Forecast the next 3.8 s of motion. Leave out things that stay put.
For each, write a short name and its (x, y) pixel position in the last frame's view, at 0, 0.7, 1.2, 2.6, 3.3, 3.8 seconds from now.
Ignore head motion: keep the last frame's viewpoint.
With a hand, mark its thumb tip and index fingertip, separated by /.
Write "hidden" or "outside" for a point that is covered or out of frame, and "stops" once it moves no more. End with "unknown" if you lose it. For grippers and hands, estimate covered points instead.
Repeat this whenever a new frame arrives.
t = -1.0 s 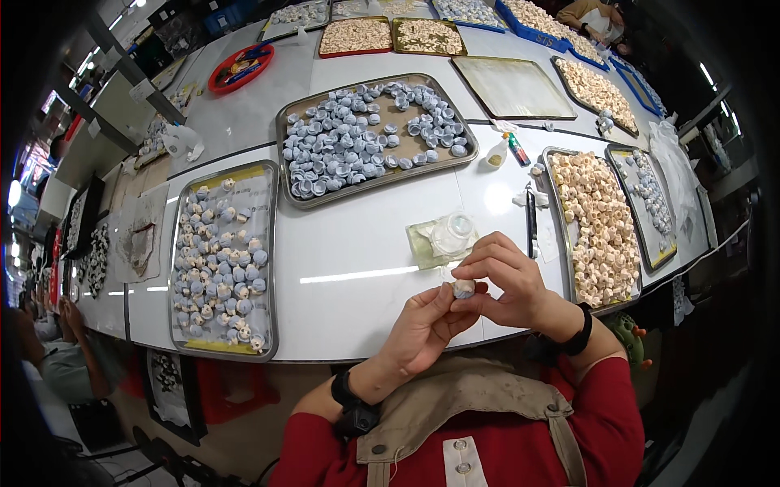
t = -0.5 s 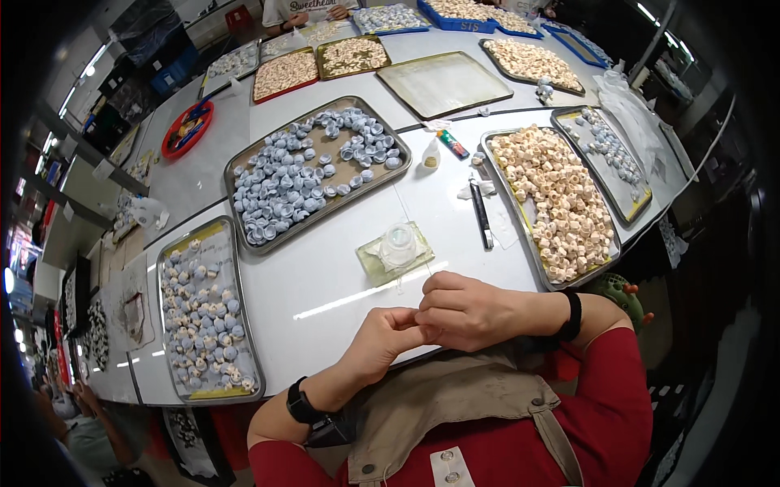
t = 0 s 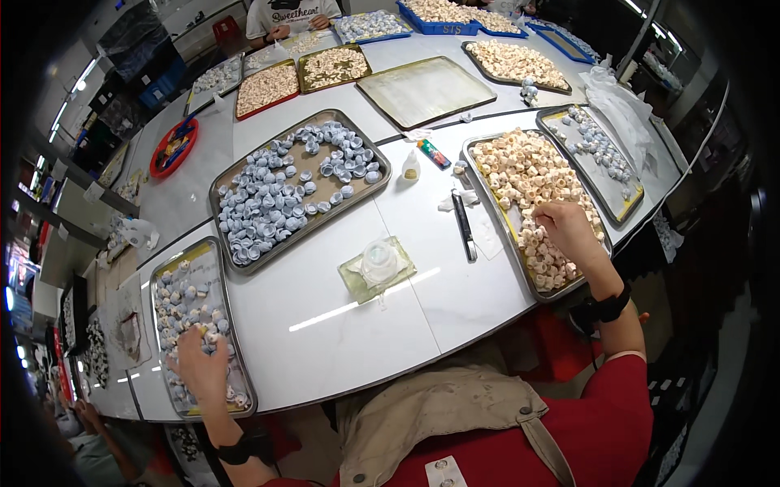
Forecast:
small blue cap shell: hidden hidden (321, 293) (385, 300) (383, 315) (372, 322)
small cream figurine head: hidden (503, 226) (424, 251) (386, 293) (381, 313) (371, 314)
left hand: (221, 343)/(200, 328) (333, 167)/(340, 160) (322, 298)/(329, 274) (376, 306)/(378, 286) (382, 322)/(378, 299) (353, 317)/(382, 306)
right hand: (541, 219)/(539, 216) (511, 229)/(501, 215) (432, 255)/(426, 240) (399, 293)/(390, 280) (390, 316)/(384, 306) (376, 340)/(355, 306)

